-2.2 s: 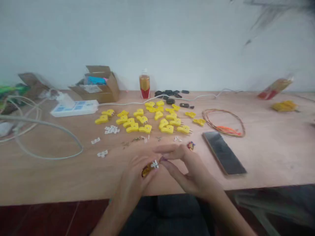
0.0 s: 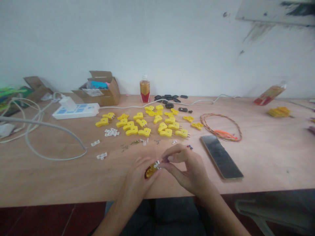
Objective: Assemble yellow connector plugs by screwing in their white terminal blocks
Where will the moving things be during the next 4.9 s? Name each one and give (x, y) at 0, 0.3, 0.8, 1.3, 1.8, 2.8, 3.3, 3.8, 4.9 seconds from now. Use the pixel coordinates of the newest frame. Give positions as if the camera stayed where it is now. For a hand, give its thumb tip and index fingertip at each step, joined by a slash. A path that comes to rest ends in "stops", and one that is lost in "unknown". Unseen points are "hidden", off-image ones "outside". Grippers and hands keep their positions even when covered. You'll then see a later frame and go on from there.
open yellow plug with white terminal block: (153, 168) (154, 170) (153, 170) (154, 169) (153, 169) (154, 169) (153, 169) (154, 169) (153, 153)
screwdriver with purple and red handle: (165, 160) (164, 162) (166, 160) (164, 162) (166, 160) (165, 161) (164, 155) (165, 154) (176, 163)
left hand: (154, 169)/(159, 164) (155, 170)/(160, 164) (154, 169)/(159, 163) (155, 169)/(160, 163) (154, 169)/(159, 164) (155, 169)/(159, 163) (156, 169)/(159, 165) (156, 169)/(160, 163) (149, 160)/(159, 156)
right hand: (164, 162)/(171, 166) (165, 164)/(167, 165) (162, 165)/(172, 166) (164, 165)/(167, 163) (164, 163)/(172, 166) (167, 165)/(166, 162) (165, 160)/(163, 153) (166, 159)/(170, 154) (180, 176)/(174, 176)

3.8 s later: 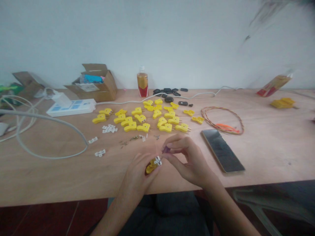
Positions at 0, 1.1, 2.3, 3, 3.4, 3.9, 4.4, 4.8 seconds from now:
open yellow plug with white terminal block: (154, 165) (152, 148) (143, 164) (141, 166) stops
screwdriver with purple and red handle: (165, 151) (176, 158) (172, 155) (170, 150) (171, 148) (170, 154) (173, 151) (168, 146)
white terminal block: (100, 153) (100, 153) (100, 153) (108, 154) (108, 150) stops
left hand: (155, 164)/(160, 159) (149, 156)/(158, 152) (145, 164)/(147, 152) (103, 154)/(110, 152) (101, 137)/(107, 126) unknown
right hand: (166, 156)/(169, 151) (180, 172)/(174, 172) (173, 170)/(167, 168) (144, 167)/(140, 160) (157, 168)/(148, 161) (179, 173)/(167, 171) (185, 163)/(175, 159) (179, 155)/(170, 152)

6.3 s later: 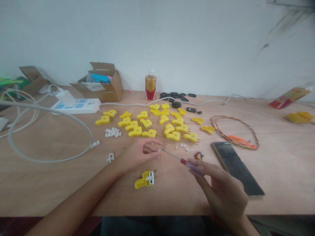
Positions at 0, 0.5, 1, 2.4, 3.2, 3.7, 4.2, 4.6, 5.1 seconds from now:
screwdriver with purple and red handle: (184, 161) (182, 163) (173, 181) (174, 176) (161, 182) (157, 184) (150, 184) (146, 186) (140, 190)
left hand: (160, 156)/(163, 146) (160, 155)/(163, 147) (137, 181)/(143, 181) (136, 179)/(142, 177) (135, 179)/(141, 178) stops
right hand: (194, 175)/(194, 170) (193, 176)/(189, 172) (184, 190)/(181, 185) (184, 183)/(182, 176) (172, 187)/(169, 180) (169, 187)/(162, 182) (161, 188)/(150, 180) (158, 188)/(144, 178) (143, 194)/(133, 188)

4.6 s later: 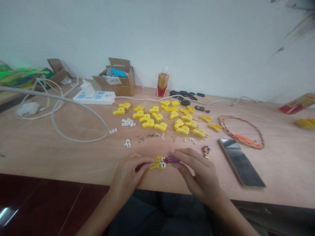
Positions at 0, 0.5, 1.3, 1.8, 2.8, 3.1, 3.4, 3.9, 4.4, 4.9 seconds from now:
screwdriver with purple and red handle: (167, 160) (162, 161) (166, 155) (169, 155) (161, 163) (161, 156) (164, 156) stops
left hand: (149, 162)/(155, 162) (149, 162)/(155, 162) (150, 169)/(153, 161) (153, 167)/(157, 163) (154, 165)/(158, 164) stops
right hand: (175, 164)/(167, 152) (164, 166)/(158, 159) (165, 157)/(165, 154) (170, 160)/(167, 151) (161, 166)/(162, 168) (162, 162)/(163, 159) (161, 159)/(169, 159) (162, 160)/(167, 160) (164, 158)/(172, 158) (164, 159)/(167, 157)

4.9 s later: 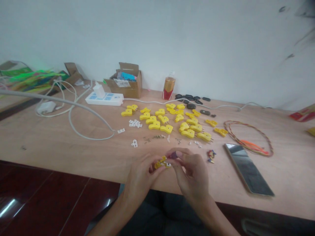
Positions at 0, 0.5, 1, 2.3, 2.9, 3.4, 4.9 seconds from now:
screwdriver with purple and red handle: (172, 155) (204, 131) (198, 130) (182, 158) (185, 165) (184, 164) (176, 159)
left hand: (161, 166)/(163, 161) (161, 166)/(164, 166) (161, 166)/(164, 168) (163, 164)/(165, 166) stops
right hand: (171, 159)/(175, 157) (203, 136)/(218, 133) (195, 134)/(205, 131) (184, 159)/(201, 156) (187, 169)/(203, 165) (187, 167)/(202, 163) (174, 164)/(180, 164)

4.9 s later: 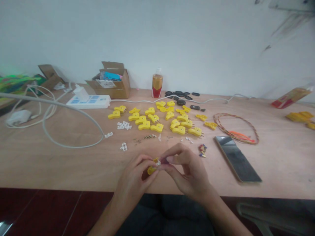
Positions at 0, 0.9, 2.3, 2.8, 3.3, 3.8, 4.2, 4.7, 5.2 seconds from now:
open yellow plug with white terminal block: (154, 167) (156, 164) (156, 166) (159, 164) (160, 163) (163, 171) (162, 173) (161, 173) (160, 175)
screwdriver with purple and red handle: (163, 161) (163, 158) (166, 163) (186, 157) (182, 150) stops
right hand: (163, 166)/(167, 166) (164, 163)/(166, 161) (165, 161)/(158, 161) (176, 154)/(174, 145) (192, 144)/(187, 141) (187, 149)/(183, 148) (167, 165)/(159, 167) (167, 168)/(160, 175) (165, 175)/(160, 179)

